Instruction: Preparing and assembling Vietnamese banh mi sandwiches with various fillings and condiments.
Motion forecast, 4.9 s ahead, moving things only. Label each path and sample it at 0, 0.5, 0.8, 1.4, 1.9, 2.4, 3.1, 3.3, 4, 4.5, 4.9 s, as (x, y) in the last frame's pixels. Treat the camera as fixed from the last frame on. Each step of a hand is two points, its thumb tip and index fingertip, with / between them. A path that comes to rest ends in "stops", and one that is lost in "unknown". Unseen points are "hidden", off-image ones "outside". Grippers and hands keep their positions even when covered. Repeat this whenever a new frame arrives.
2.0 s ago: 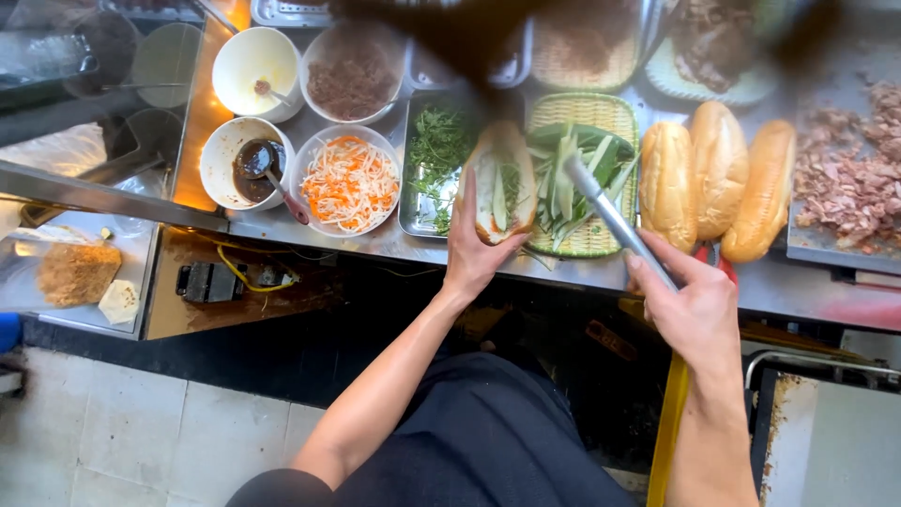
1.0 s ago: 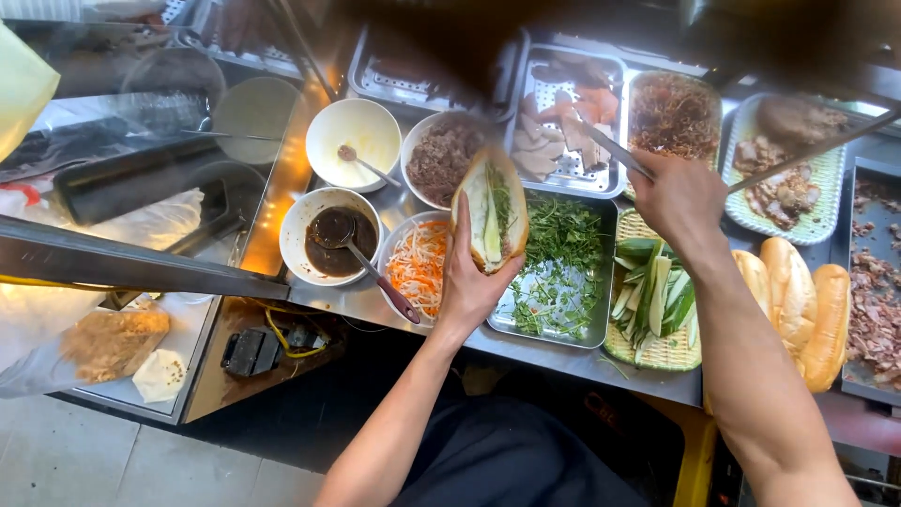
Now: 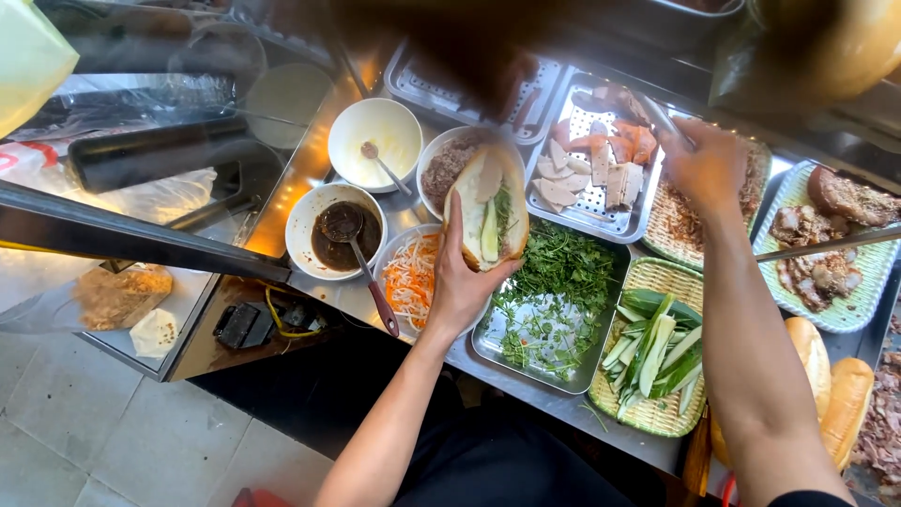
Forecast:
split baguette sandwich: (487, 206) (484, 197) (466, 207) (461, 207) (463, 207) (468, 206) (395, 177) (360, 182) (327, 227) (543, 377) (678, 385)
metal tongs: (662, 121) (601, 180) (621, 125) (616, 121) (598, 147) (603, 146) (534, 122) (525, 122) (473, 285) (796, 448) (828, 335)
pale pork roll slice: (489, 177) (486, 165) (467, 177) (463, 177) (465, 177) (470, 177) hidden hidden hidden hidden hidden
brown meat slice: (626, 101) (481, 202) (462, 214) (460, 214) (462, 216) (466, 214) hidden hidden hidden hidden hidden
pink sausage strip: hidden hidden hidden hidden hidden hidden (486, 89) (481, 85) (313, 229) (524, 374) (665, 383)
left hand: (520, 263)/(451, 186) (518, 253)/(448, 176) (500, 266)/(427, 190) (496, 264)/(425, 189) (496, 264)/(428, 190) (501, 256)/(436, 185) (443, 225)/(348, 171) (409, 232)/(319, 172) (383, 273)/(282, 217) (551, 448)/(499, 337) (665, 434)/(636, 337)
right hand: (664, 139)/(672, 121) (610, 227)/(617, 198) (630, 154)/(639, 128) (618, 149)/(631, 121) (602, 174)/(612, 150) (611, 176)/(620, 151) (542, 152)/(561, 128) (536, 153)/(546, 132) (479, 340)/(499, 287) (782, 486)/(824, 471) (821, 364)/(845, 349)

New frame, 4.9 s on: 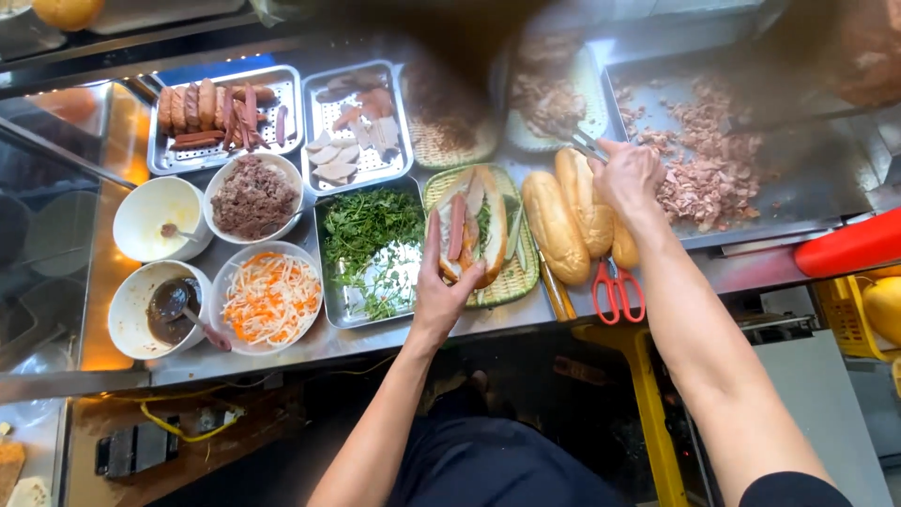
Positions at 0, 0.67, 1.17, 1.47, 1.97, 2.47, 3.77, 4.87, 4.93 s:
split baguette sandwich: (473, 225) (513, 173) (523, 161) (528, 163) (555, 141) (591, 141) (611, 147) (113, 245) (89, 249)
metal tongs: (583, 142) (611, 147) (607, 136) (618, 138) (703, 154) (713, 148) (696, 162) outside outside
pink sausage strip: (456, 227) (500, 169) (513, 158) (518, 159) (545, 138) (584, 133) (605, 140) (93, 255) (67, 260)
left hand: (482, 264)/(430, 211) (536, 211)/(482, 156) (552, 196)/(486, 154) (556, 199)/(492, 153) (583, 180)/(517, 132) (614, 182)/(557, 119) (633, 192)/(572, 128) (172, 280)/(65, 246) (140, 282)/(45, 244)
right hand: (591, 165)/(599, 145) (624, 171)/(631, 148) (624, 164)/(633, 139) (635, 161)/(640, 142) (707, 185)/(725, 154) (723, 180)/(735, 157) (716, 192)/(724, 164) outside outside

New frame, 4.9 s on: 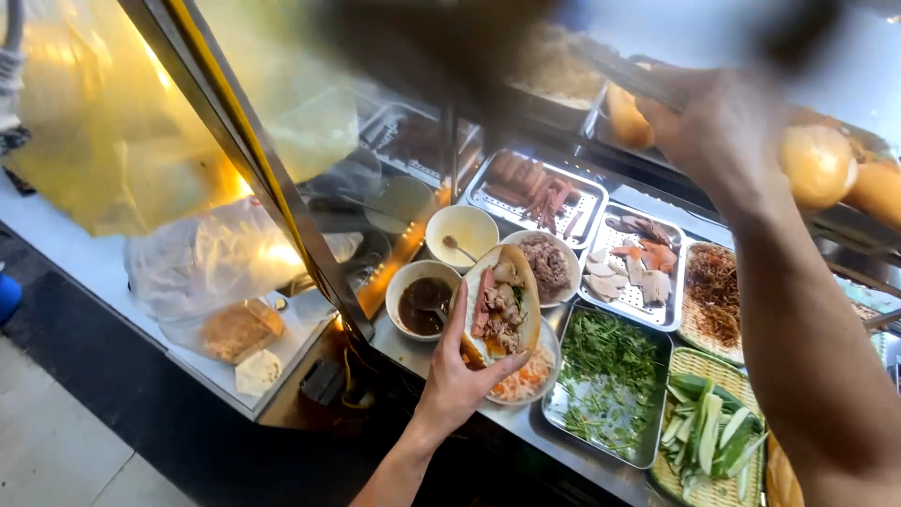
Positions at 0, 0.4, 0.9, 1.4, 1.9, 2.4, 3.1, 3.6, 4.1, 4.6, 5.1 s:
split baguette sandwich: (501, 306) (465, 283) (491, 260) (501, 242) (521, 258) (536, 302) (539, 358) (477, 387) (412, 405) (424, 390) (476, 390)
metal tongs: (626, 73) (623, 60) (646, 59) (649, 64) (606, 260) (610, 401) (608, 425) (606, 424) (547, 414) (536, 424) (531, 441)
pink sausage strip: (483, 303) (450, 279) (476, 257) (484, 241) hidden hidden hidden hidden hidden hidden hidden
left hand: (525, 360)/(467, 276) (480, 331)/(439, 261) (502, 309)/(463, 237) (515, 295)/(469, 221) (538, 311)/(484, 227) (554, 368)/(501, 278) (551, 429)/(502, 326) (513, 449)/(432, 365) (443, 462)/(368, 393) (446, 445)/(390, 368) (502, 447)/(439, 359)
right hand: (646, 103)/(657, 71) (644, 76)/(650, 56) (661, 80)/(665, 57) (663, 84)/(665, 60) (621, 305)/(636, 272) (629, 445)/(649, 404) (623, 475)/(647, 434) (616, 475)/(633, 426) (557, 451)/(563, 417) (543, 463)/(560, 432) (537, 500)/(565, 460)

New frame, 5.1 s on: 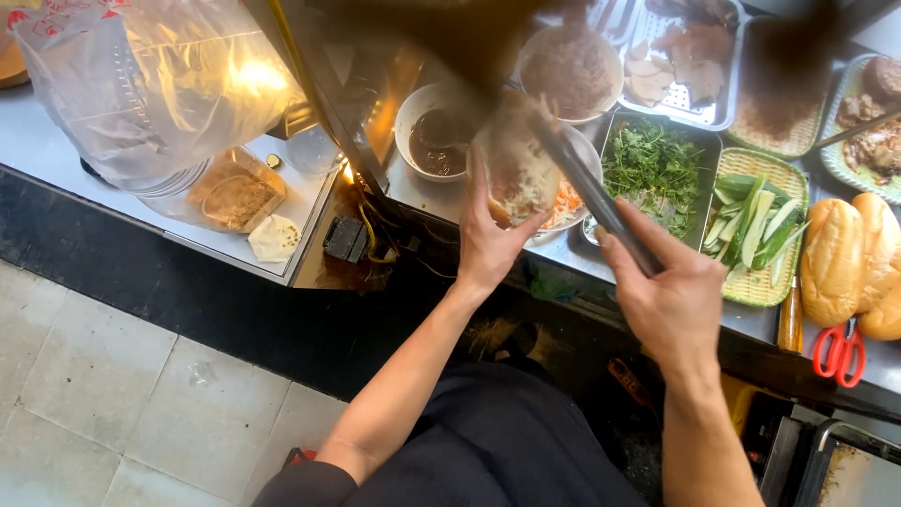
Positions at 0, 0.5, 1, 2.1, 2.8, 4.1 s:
split baguette sandwich: (517, 166) (512, 147) (532, 163) (460, 212) (426, 244) (438, 184)
metal tongs: (591, 190) (586, 232) (590, 195) hidden hidden hidden
clump of pickled carrot and daikon: (532, 120) (514, 164) (536, 184) (461, 210) (423, 242) (441, 194)
left hand: (550, 217)/(472, 141) (554, 204)/(465, 128) (565, 229)/(481, 151) (440, 245)/(434, 199) (400, 270)/(394, 214) (433, 233)/(396, 180)
right hand: (604, 239)/(627, 201) (606, 280)/(622, 231) (592, 240)/(613, 199) (585, 132)/(585, 130) (521, 158)/(537, 160) (655, 153)/(645, 147)

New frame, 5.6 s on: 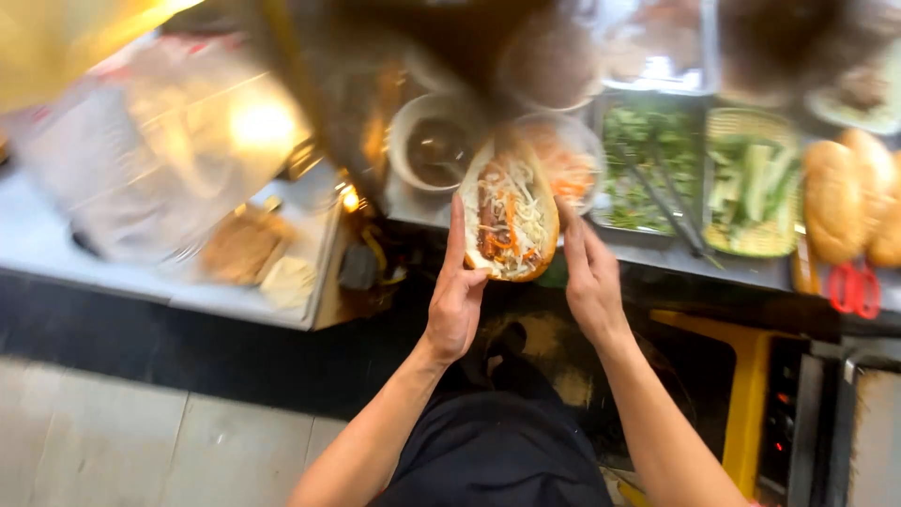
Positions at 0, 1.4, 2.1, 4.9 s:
split baguette sandwich: (508, 208) outside outside hidden
left hand: (483, 272)/(461, 194) outside outside unknown
right hand: (567, 225)/(562, 198) outside outside outside

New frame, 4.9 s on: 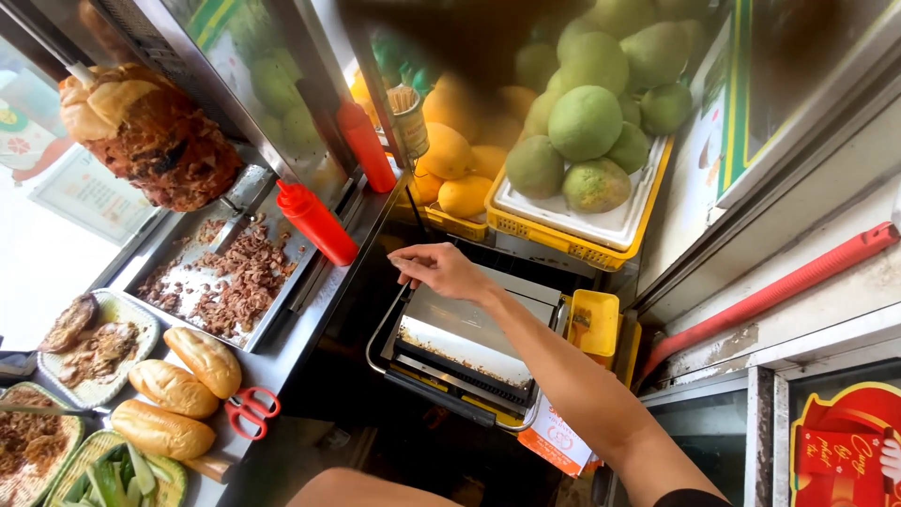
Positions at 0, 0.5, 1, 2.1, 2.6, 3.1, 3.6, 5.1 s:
right hand: (399, 265)/(388, 260) (446, 268)/(405, 256) (473, 242)/(502, 212) (704, 256)/(702, 236) (458, 313)/(451, 297) (465, 322)/(449, 302) (485, 294)/(477, 284) unknown

